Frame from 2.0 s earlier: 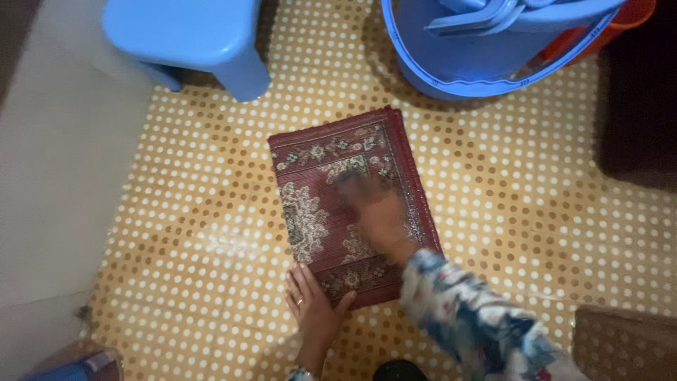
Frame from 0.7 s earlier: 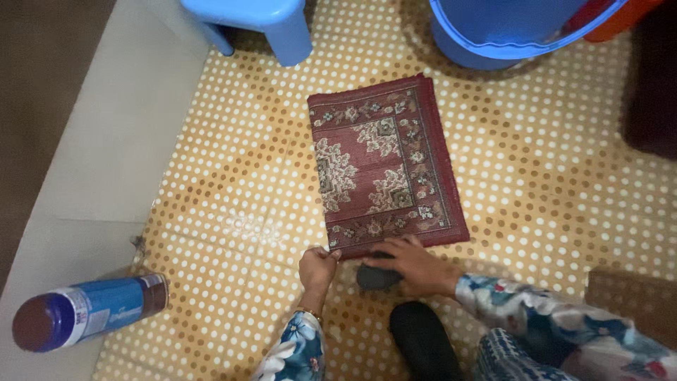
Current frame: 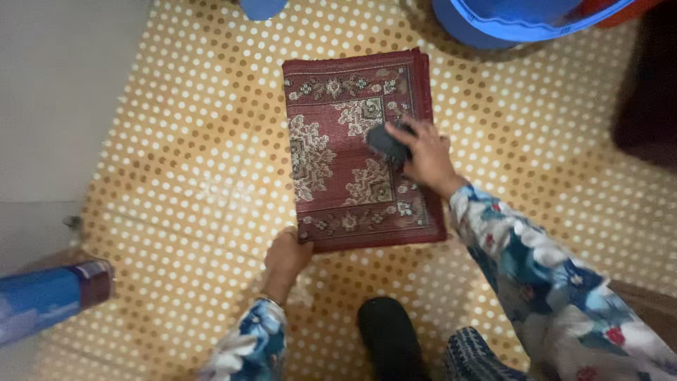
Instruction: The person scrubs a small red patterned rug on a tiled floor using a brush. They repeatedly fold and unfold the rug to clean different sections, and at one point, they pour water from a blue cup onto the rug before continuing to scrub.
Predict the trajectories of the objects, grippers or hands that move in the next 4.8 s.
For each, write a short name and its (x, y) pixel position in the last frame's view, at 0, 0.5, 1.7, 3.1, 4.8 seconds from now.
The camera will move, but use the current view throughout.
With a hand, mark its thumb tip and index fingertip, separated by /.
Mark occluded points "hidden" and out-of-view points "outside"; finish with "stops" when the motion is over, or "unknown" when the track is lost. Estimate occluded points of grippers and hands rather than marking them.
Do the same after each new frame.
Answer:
red patterned rug: (363, 151) (370, 149) (336, 158) (337, 166) (337, 166)
dark scrub brush with white bristles: (390, 142) (434, 213) (326, 241) (242, 211) (375, 58)
left hand: (311, 242)/(299, 238) (314, 243)/(301, 244) (258, 158)/(255, 142) (238, 254)/(210, 239) (289, 272)/(227, 228)
right hand: (407, 167)/(386, 127) (430, 231)/(441, 193) (337, 279)/(335, 208) (259, 231)/(230, 209) (368, 94)/(357, 45)

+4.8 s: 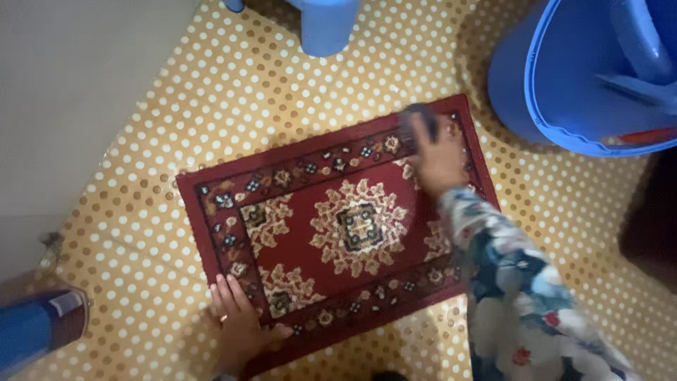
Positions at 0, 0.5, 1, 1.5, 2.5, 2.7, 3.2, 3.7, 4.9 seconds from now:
dark scrub brush with white bristles: (419, 127) (361, 134) (379, 163) (522, 186) (366, 202) (271, 223) (226, 179) (257, 376) (297, 377)
left hand: (293, 331)/(229, 275) (293, 321)/(230, 268) (290, 327)/(231, 275) (291, 328)/(229, 273) (208, 318)/(201, 289) (177, 260)/(182, 245) (206, 195)/(204, 170) (236, 222)/(197, 186) (237, 240)/(233, 199)
right hand: (404, 157)/(404, 112) (374, 160)/(366, 119) (384, 188)/(384, 149) (497, 207)/(522, 176) (370, 226)/(372, 178) (295, 239)/(269, 185) (251, 204)/(219, 164) (290, 377)/(239, 364) (316, 374)/(282, 356)

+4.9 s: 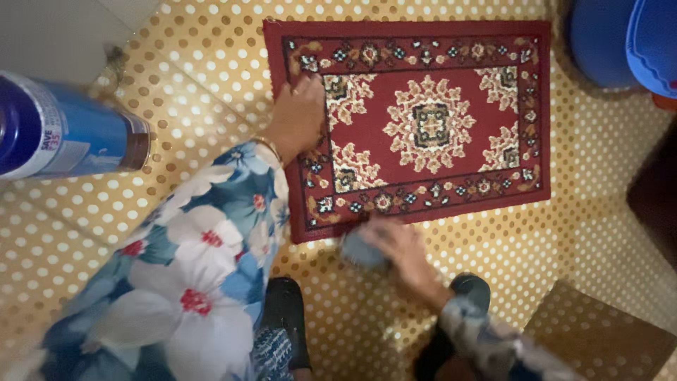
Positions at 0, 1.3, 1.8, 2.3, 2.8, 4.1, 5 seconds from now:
dark scrub brush with white bristles: (366, 247) (390, 228) (411, 23) (409, 223) (475, 169) (549, 145) (389, 139)
left hand: (308, 124)/(313, 79) (319, 182)/(315, 103) (329, 187)/(321, 106) (328, 188)/(329, 113) (368, 221)/(331, 158) (362, 222)/(315, 161) (364, 219)/(317, 163)
right hand: (379, 250)/(360, 224) (399, 239)/(382, 207) (416, 49)/(420, 5) (418, 246)/(403, 202) (455, 197)/(471, 154) (514, 163)/(547, 137) (401, 157)/(405, 124)

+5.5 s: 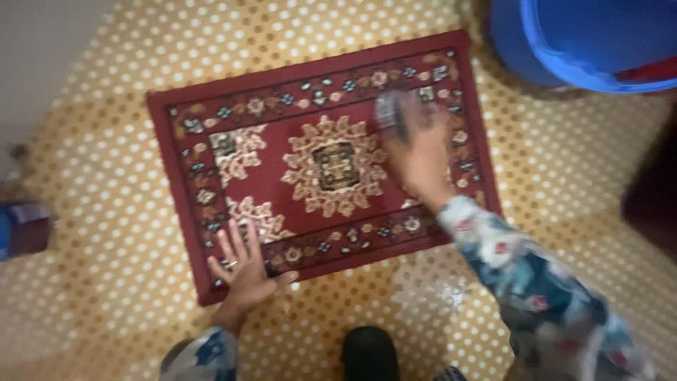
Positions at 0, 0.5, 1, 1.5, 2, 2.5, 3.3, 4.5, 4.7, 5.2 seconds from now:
dark scrub brush with white bristles: (396, 116) (429, 43) (342, 117) (462, 38) (486, 65) (560, 133) (404, 217) (213, 80) (207, 65) (218, 187)
left hand: (298, 279)/(245, 223) (298, 276)/(244, 221) (296, 276)/(244, 220) (294, 276)/(242, 224) (293, 275)/(243, 223) (292, 279)/(243, 223) (290, 272)/(242, 217) (164, 83)/(164, 82) (187, 67)/(183, 67) (195, 78)/(181, 72)
right hand: (392, 145)/(408, 104) (410, 82)/(417, 29) (347, 128)/(348, 111) (431, 70)/(454, 21) (454, 84)/(485, 44) (512, 130)/(543, 108) (429, 226)/(424, 196) (239, 105)/(219, 51) (230, 91)/(201, 43) (232, 216)/(204, 177)

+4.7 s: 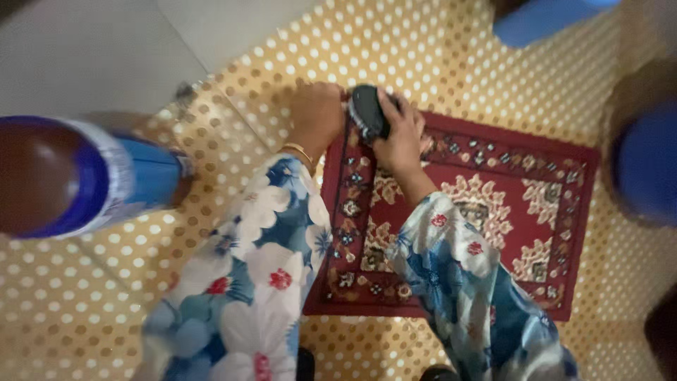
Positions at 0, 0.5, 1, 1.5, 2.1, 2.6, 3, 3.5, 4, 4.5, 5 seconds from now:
red patterned rug: (463, 217) (463, 217) (463, 217) (463, 217) (476, 220) (477, 220) (478, 220) (448, 215) (454, 212) stops
dark scrub brush with white bristles: (371, 112) (349, 240) (394, 252) (516, 137) (465, 224) (364, 297) (507, 291) (456, 284) (507, 272) (421, 209) (556, 196)
left hand: (344, 104)/(337, 101) (334, 110)/(323, 100) (358, 169)/(350, 144) (368, 168)/(353, 143) (362, 176)/(350, 153) (352, 182)/(336, 153) (364, 180)/(352, 166) (317, 178)/(305, 154) (364, 232)/(366, 197) (375, 232)/(377, 199) (365, 236)/(367, 201)
right hand: (381, 143)/(378, 91) (350, 273)/(343, 229) (387, 278)/(400, 235) (496, 159)/(528, 121) (445, 245)/(469, 204) (360, 321)/(375, 280) (490, 295)/(529, 281) (441, 299)/(475, 270) (495, 286)/(509, 260) (425, 230)/(440, 197) (531, 200)/(556, 183)

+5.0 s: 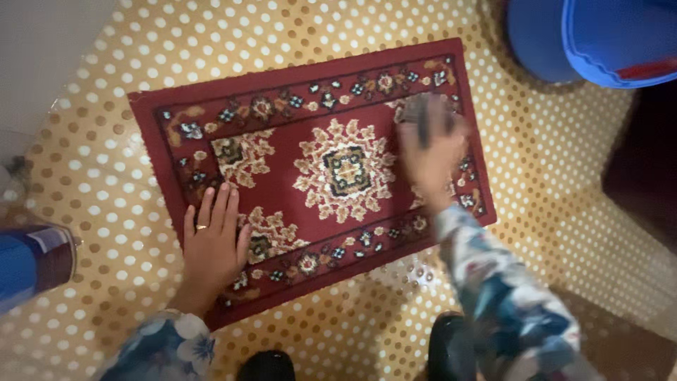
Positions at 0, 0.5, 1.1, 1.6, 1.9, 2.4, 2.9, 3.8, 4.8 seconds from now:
dark scrub brush with white bristles: (425, 120) (486, 42) (491, 36) (437, 104) (423, 141) (520, 185) (520, 203) (157, 70) (201, 98)
left hand: (247, 225)/(233, 189) (248, 223)/(235, 187) (257, 218)/(244, 183) (259, 215)/(246, 178) (255, 222)/(241, 185) (256, 221)/(244, 181) (252, 220)/(240, 181) (114, 121)/(123, 85) (166, 165)/(130, 111)
right hand: (403, 131)/(422, 106) (464, 64)/(482, 23) (458, 52)/(482, 16) (427, 133)/(440, 92) (413, 164)/(430, 126) (506, 183)/(539, 170) (500, 210)/(535, 184) (184, 108)/(137, 47) (229, 125)/(196, 66)

